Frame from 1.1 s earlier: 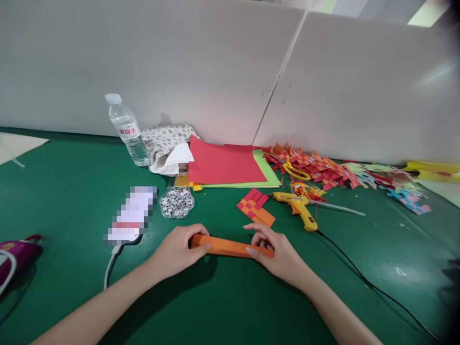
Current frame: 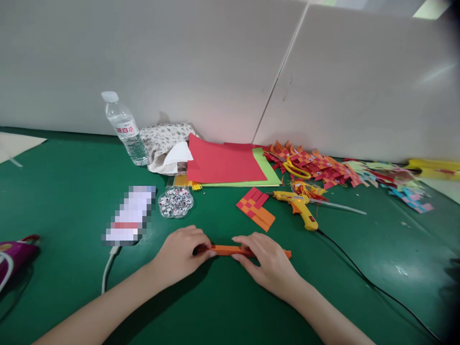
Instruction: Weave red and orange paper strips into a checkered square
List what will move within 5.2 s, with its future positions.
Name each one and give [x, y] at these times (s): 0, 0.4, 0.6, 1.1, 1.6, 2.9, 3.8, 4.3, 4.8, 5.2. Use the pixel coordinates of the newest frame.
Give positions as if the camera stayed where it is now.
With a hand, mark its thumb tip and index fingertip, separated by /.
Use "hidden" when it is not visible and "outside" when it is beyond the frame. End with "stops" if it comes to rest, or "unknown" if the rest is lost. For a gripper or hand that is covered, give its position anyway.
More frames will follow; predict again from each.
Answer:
left hand: [214, 252]/[208, 253] [214, 250]/[206, 246] [214, 250]/[205, 246] [217, 250]/[207, 245] [218, 253]/[210, 248] [214, 246]/[207, 250] [212, 241]/[216, 229] [212, 242]/[215, 235] [212, 243]/[213, 238] [210, 242]/[214, 230]
right hand: [238, 255]/[234, 241] [230, 252]/[232, 236] [224, 254]/[232, 233] [224, 251]/[232, 235] [225, 252]/[231, 235] [251, 253]/[245, 240] [252, 239]/[250, 227] stops

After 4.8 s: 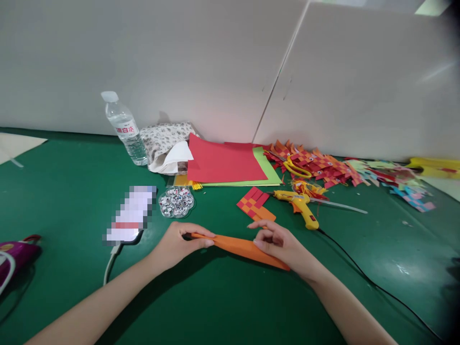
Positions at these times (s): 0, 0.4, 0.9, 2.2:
folded orange paper strip: [240, 247] [240, 245] [239, 251] [236, 257]
left hand: [212, 242]/[214, 237] [211, 242]/[215, 229] [210, 242]/[213, 244] [215, 253]/[222, 253]
right hand: [254, 240]/[249, 229] [255, 240]/[249, 229] [252, 243]/[247, 233] [239, 246]/[237, 240]

